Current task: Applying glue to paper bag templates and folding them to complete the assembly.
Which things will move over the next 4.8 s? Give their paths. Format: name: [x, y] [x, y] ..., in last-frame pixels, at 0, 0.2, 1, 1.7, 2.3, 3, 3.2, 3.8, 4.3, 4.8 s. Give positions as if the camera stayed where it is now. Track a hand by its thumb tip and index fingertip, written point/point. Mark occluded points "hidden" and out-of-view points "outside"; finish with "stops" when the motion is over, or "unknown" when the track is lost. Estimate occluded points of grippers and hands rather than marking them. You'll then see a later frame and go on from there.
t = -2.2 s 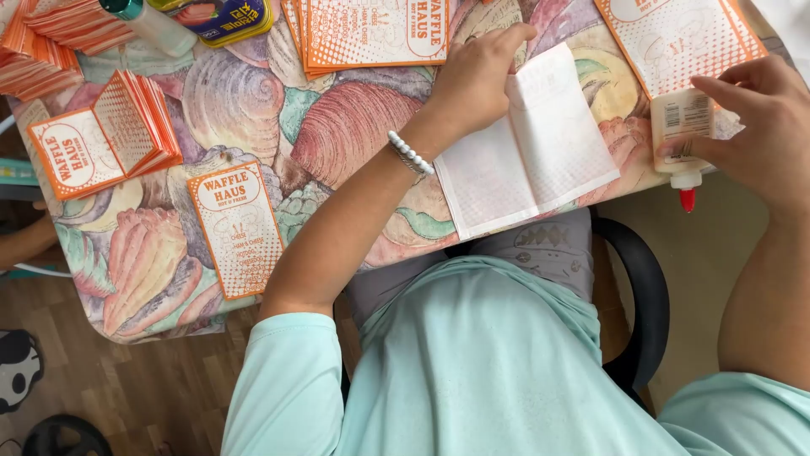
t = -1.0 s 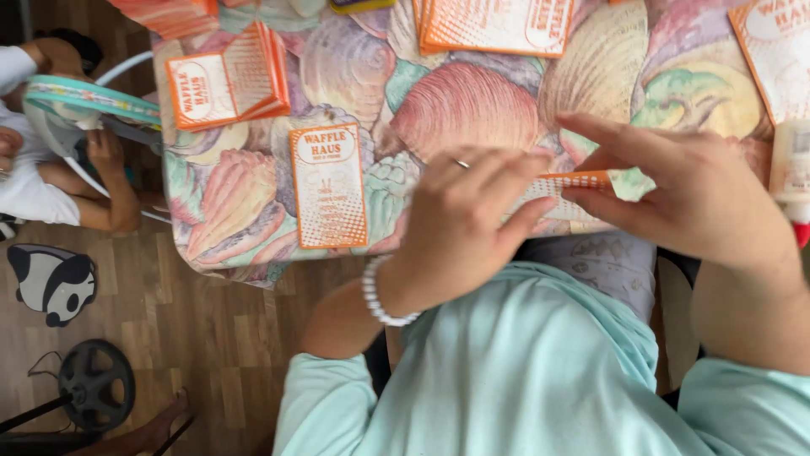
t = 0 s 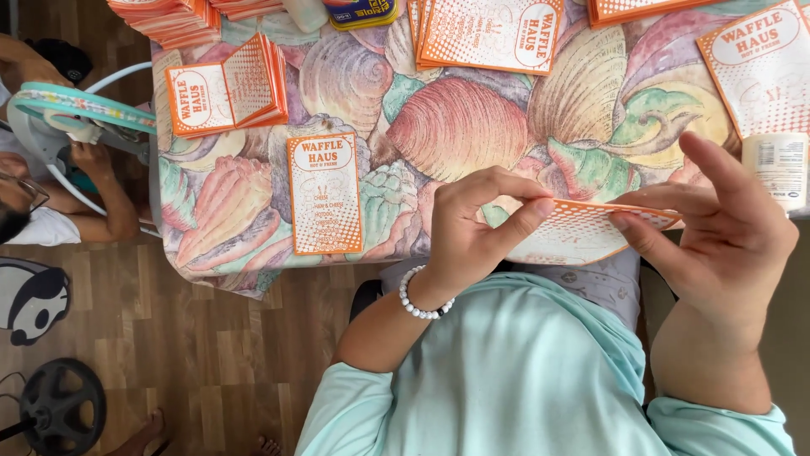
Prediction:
orange and white Waffle Haus paper bag: [589, 231] [586, 235] [559, 208] [560, 203] [560, 202] [574, 216] [588, 202] stops
left hand: [547, 201]/[547, 197] [540, 196]/[536, 195] [525, 227]/[518, 169] [518, 217]/[517, 167] [518, 218]/[517, 168] [515, 230]/[496, 209] [521, 233]/[521, 185] stops
right hand: [618, 218]/[690, 132] [629, 212]/[711, 135] [557, 159]/[577, 105] [613, 155]/[620, 96] [641, 165]/[654, 101] [627, 218]/[681, 157] [636, 183]/[670, 116] [549, 215]/[543, 159] [615, 204]/[617, 147] [678, 194]/[692, 139]

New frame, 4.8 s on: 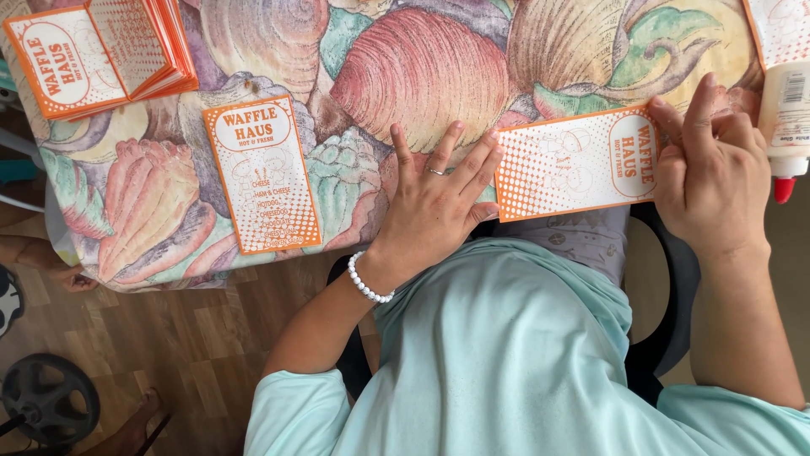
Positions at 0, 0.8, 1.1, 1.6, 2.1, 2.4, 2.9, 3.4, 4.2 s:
orange and white Waffle Haus paper bag: [580, 163] [573, 157] [575, 157] [579, 153] [576, 150] [569, 154] [569, 145] [578, 148] [577, 182]
left hand: [504, 211]/[503, 147] [505, 211]/[503, 147] [503, 211]/[502, 146] [502, 209]/[502, 147] [504, 208]/[502, 145] [502, 208]/[501, 147] [504, 208]/[502, 145] [503, 209]/[502, 147] [499, 213]/[488, 138]
right hand: [684, 145]/[708, 77] [669, 151]/[667, 83] [565, 182]/[548, 120] [539, 183]/[535, 116] [651, 149]/[640, 97] [602, 178]/[625, 99] [579, 162]/[576, 96] [685, 144]/[699, 73] [636, 203]/[719, 173]

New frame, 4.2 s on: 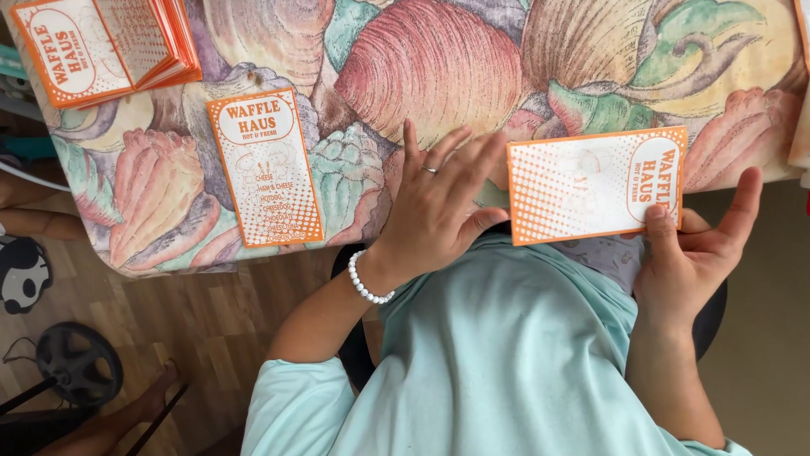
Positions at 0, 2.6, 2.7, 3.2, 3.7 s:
orange and white Waffle Haus paper bag: [595, 185] outside stops
orange and white Waffle Haus paper bag: [266, 167] [283, 165] [331, 151] [438, 125] [581, 86]
left hand: [508, 218]/[500, 138] [309, 230]/[307, 225] [329, 234]/[336, 218] [335, 184]/[345, 177] [447, 214]/[439, 205]
right hand: [658, 207]/[753, 179] [745, 48]/outside [659, 94]/[710, 26] [467, 213]/[450, 190] [657, 140]/[631, 144]

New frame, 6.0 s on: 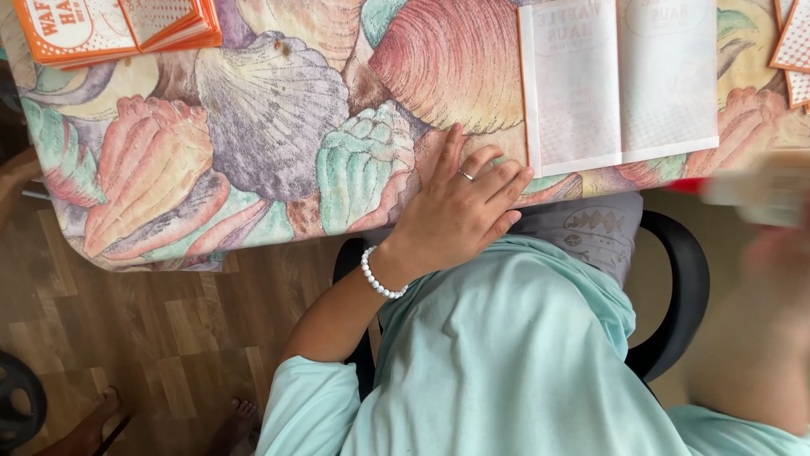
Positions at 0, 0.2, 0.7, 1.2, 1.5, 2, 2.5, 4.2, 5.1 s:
orange and white Waffle Haus paper bag: [619, 79] [618, 83] [618, 85] [618, 87] [619, 90] [620, 94] [623, 100] [622, 105] [574, 73]
white glue bottle with red tip: hidden [676, 159] [628, 151] [634, 149] [650, 149] [649, 149] [702, 152] [741, 150] [610, 94]

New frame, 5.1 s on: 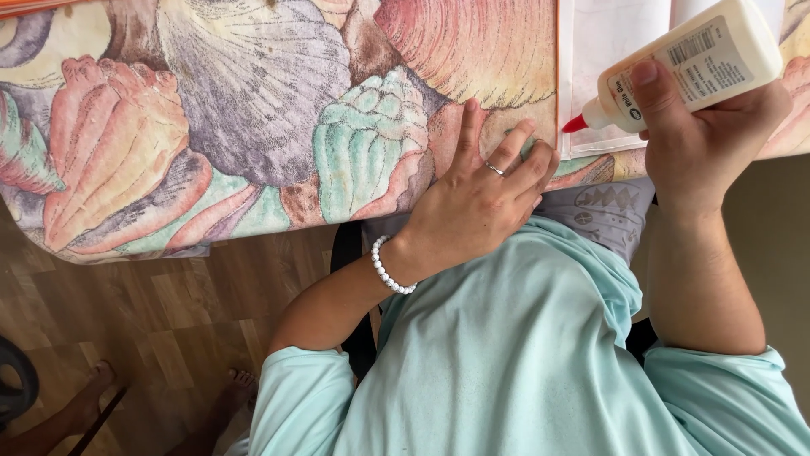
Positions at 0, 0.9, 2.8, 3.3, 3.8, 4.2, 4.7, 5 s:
orange and white Waffle Haus paper bag: [626, 38] [622, 89] [613, 80] [652, 49] outside [678, 18] outside [765, 234]
white glue bottle with red tip: [683, 68] outside outside outside outside outside stops
left hand: [544, 194]/[551, 153] [539, 192]/[545, 158] [535, 190]/[536, 164] [539, 211]/[555, 170] outside outside [781, 26]/outside outside
right hand: [643, 59]/[662, 94] outside outside/[659, 3] unknown

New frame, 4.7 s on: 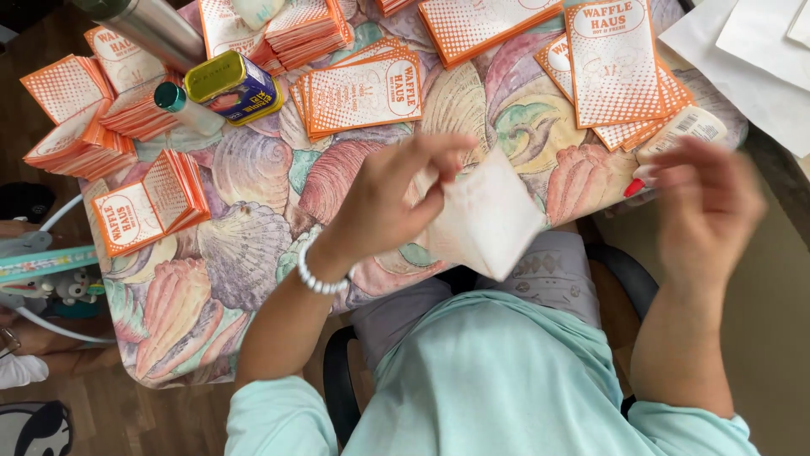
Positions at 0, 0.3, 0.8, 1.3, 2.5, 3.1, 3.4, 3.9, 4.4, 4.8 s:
orange and white Waffle Haus paper bag: [478, 213] [461, 282] [452, 291] [443, 299] [478, 265] [475, 270] [459, 242] stops
left hand: [439, 182]/[469, 144] [410, 255]/[421, 247] [328, 325]/[326, 314] [451, 345]/[427, 309] [437, 255]/[439, 248] [425, 247]/[428, 247] [418, 245]/[421, 250] [444, 254]/[432, 243] [441, 257]/[428, 244] [445, 262]/[430, 238]
right hand: [672, 160]/[684, 144] [490, 282]/[460, 223] [513, 253]/[479, 225] [479, 297]/[444, 264] [520, 235]/[559, 174] [506, 214]/[543, 156] [459, 178]/[465, 137] [447, 224]/[430, 183] [492, 185]/[474, 147] [458, 223]/[432, 181]

